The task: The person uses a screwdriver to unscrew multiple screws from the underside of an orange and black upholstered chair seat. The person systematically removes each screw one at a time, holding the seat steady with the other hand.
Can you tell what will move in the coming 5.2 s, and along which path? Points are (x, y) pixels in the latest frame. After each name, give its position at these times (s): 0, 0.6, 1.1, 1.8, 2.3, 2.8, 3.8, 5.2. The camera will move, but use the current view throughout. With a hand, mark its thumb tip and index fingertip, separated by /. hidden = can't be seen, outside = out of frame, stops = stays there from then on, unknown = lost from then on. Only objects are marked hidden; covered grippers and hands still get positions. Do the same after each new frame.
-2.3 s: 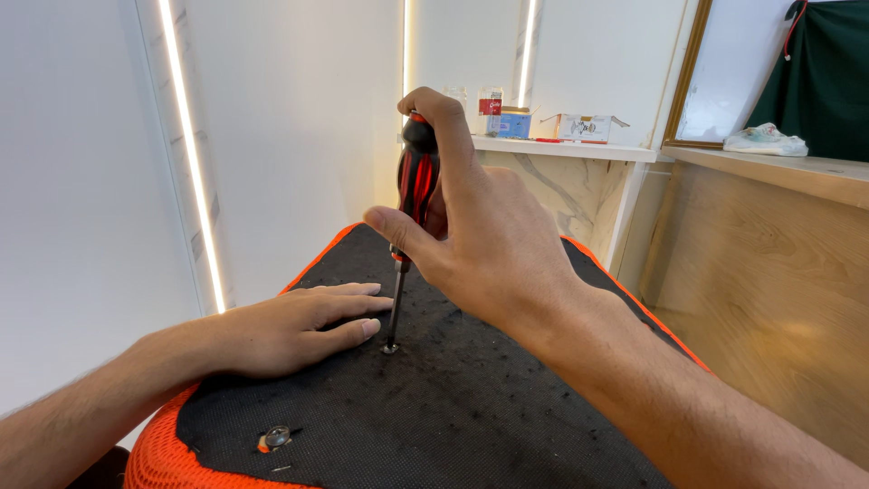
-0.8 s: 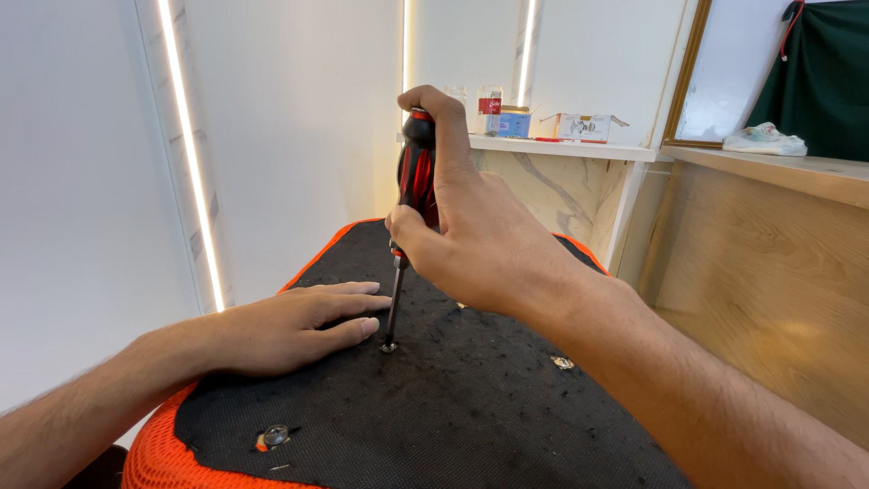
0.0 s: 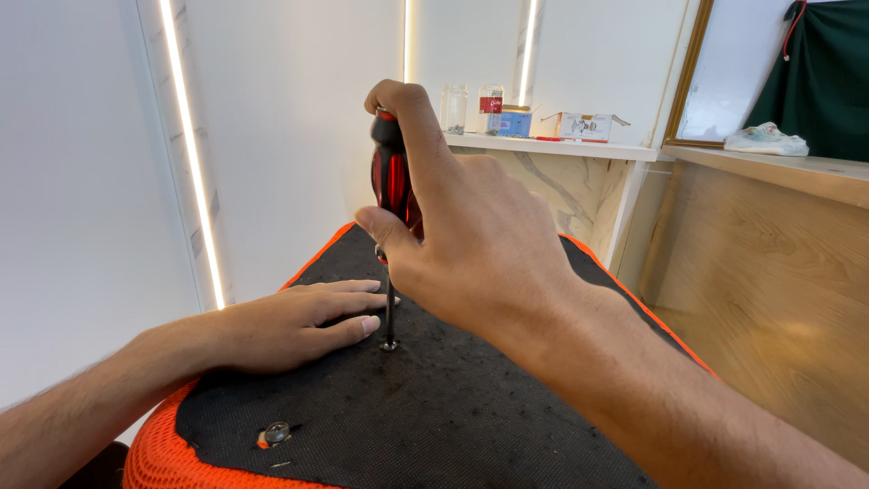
red and black screwdriver: (392, 206) (420, 205) (427, 230) (429, 229) (422, 228) (423, 231) (396, 221) (410, 215)
left hand: (369, 326)/(387, 300) (376, 326)/(395, 300) (376, 326)/(397, 302) (377, 327)/(397, 301) (375, 325)/(396, 301) (379, 325)/(400, 301) (382, 324)/(402, 301) (359, 294)/(328, 279)
right hand: (370, 219)/(388, 110) (402, 206)/(419, 97) (423, 191)/(455, 112) (436, 173)/(446, 103) (414, 197)/(431, 104) (413, 186)/(444, 99) (357, 220)/(377, 109) (394, 220)/(404, 110)

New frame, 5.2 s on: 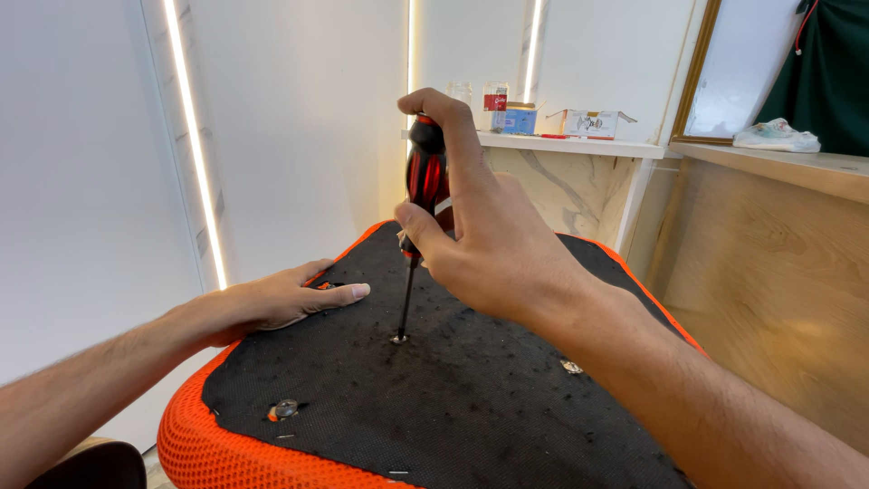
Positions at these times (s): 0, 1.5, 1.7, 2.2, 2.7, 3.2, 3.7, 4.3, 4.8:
red and black screwdriver: (418, 211) (419, 218) (416, 222) (417, 221) (424, 223) (415, 220) (421, 223) (426, 228) (426, 230)
left hand: (365, 289)/(334, 274) (402, 336)/(416, 322) (406, 335)/(417, 323) (409, 336)/(415, 322) (406, 336)/(415, 322) (404, 336)/(413, 322) (402, 333)/(415, 321) (409, 335)/(415, 321) (375, 317)/(404, 287)
right hand: (403, 215)/(414, 106) (418, 192)/(443, 96) (399, 198)/(425, 95) (400, 193)/(412, 87) (419, 203)/(454, 108) (394, 210)/(421, 94) (403, 188)/(431, 79) (414, 193)/(435, 88) (409, 204)/(443, 106)

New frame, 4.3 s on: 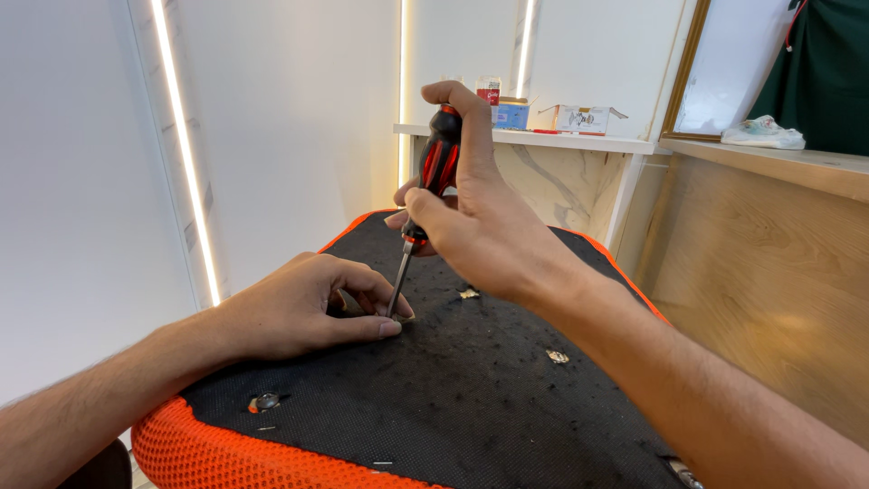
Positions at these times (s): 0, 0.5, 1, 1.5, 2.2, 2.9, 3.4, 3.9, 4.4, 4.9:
red and black screwdriver: (418, 221) (418, 224) (423, 221) (428, 224) (420, 221) (421, 220) (415, 220) (420, 220) (433, 226) (507, 259)
left hand: (401, 330)/(408, 316) (367, 312)/(398, 282) (381, 309)/(373, 281) (380, 310)/(372, 281) (380, 310)/(373, 280) (378, 310)/(374, 283) (379, 312)/(376, 284) (380, 312)/(377, 285) (381, 311)/(375, 285) (382, 319)/(376, 289)
right hand: (406, 186)/(428, 81) (402, 198)/(435, 99) (423, 193)/(455, 101) (419, 191)/(459, 103) (410, 200)/(449, 96) (413, 202)/(449, 116) (400, 197)/(421, 94) (412, 185)/(436, 87) (427, 204)/(463, 103) (516, 238)/(565, 183)

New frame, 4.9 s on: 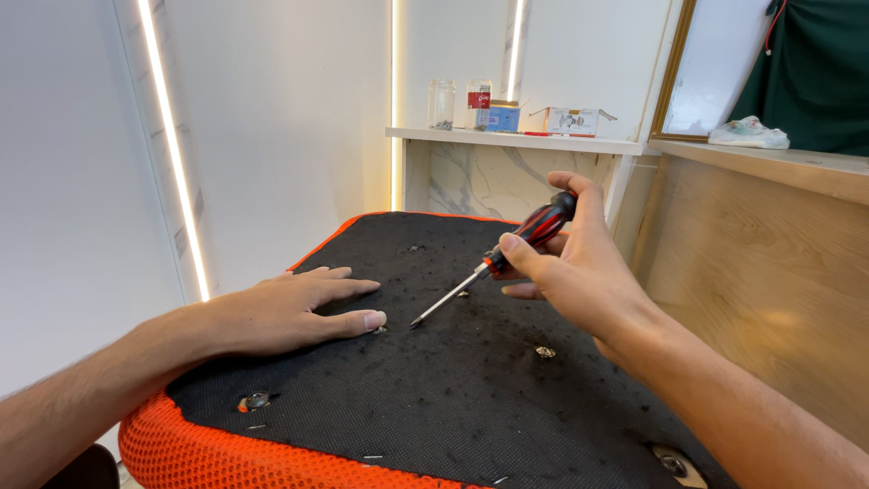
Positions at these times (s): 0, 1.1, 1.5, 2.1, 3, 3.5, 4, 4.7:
red and black screwdriver: (500, 258) (616, 232) (614, 232) (617, 227) (595, 233) (568, 228) (570, 229) (591, 238)
left hand: (376, 320)/(370, 290) (529, 372)/(531, 354) (525, 370)/(524, 352) (516, 369)/(521, 351) (521, 370)/(523, 350) (519, 368)/(523, 346) (523, 371)/(524, 340) (525, 377)/(522, 343)
right hand: (507, 237)/(555, 182) (623, 218)/(692, 135) (619, 214)/(687, 121) (626, 210)/(695, 120) (594, 220)/(656, 118) (556, 210)/(599, 111) (554, 183)/(596, 109) (620, 194)/(571, 213)

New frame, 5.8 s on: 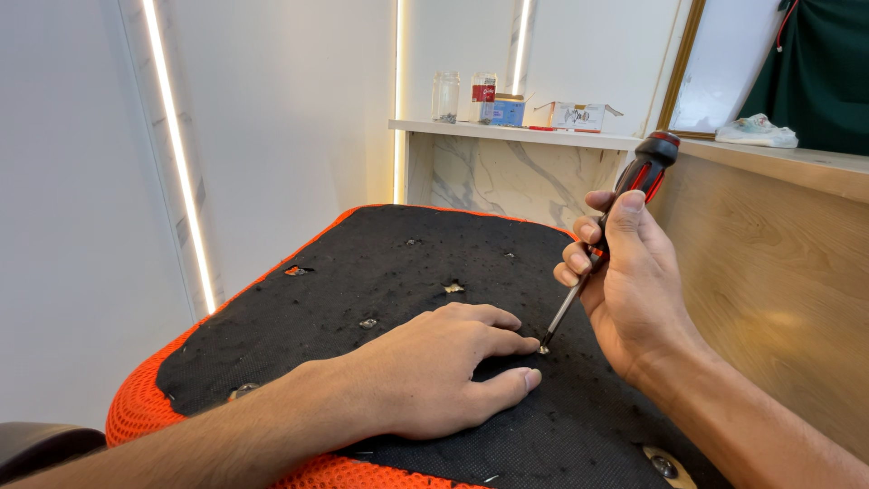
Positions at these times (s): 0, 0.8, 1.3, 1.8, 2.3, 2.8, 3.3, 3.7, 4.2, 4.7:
red and black screwdriver: (606, 239) (580, 233) (571, 231) (578, 229) (573, 235) (581, 236) (584, 239) (580, 239) (578, 237) (587, 241)
left hand: (529, 382)/(526, 350) (527, 379)/(513, 340) (523, 369)/(503, 331) (524, 373)/(529, 347) (510, 367)/(503, 312) (504, 360)/(486, 317) stops
right hand: (637, 192)/(593, 202) (597, 196)/(566, 199) (586, 185)/(545, 193) (622, 175)/(544, 190) (604, 204)/(562, 214) (590, 192)/(567, 218) (624, 183)/(549, 195) (607, 201)/(554, 206) (589, 205)/(570, 217) (631, 193)/(566, 205)

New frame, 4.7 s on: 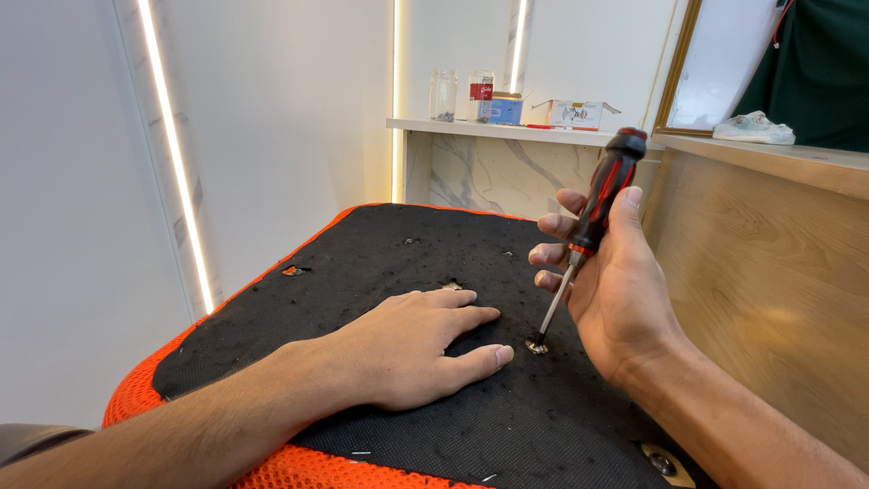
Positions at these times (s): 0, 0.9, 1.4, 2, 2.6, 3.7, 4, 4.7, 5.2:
right hand: (631, 190)/(565, 202) (612, 191)/(564, 203) (575, 239)/(571, 208) (600, 201)/(571, 215) (600, 192)/(572, 206) (622, 198)/(580, 213) (601, 191)/(579, 214) (597, 189)/(565, 199) (583, 193)/(563, 214)

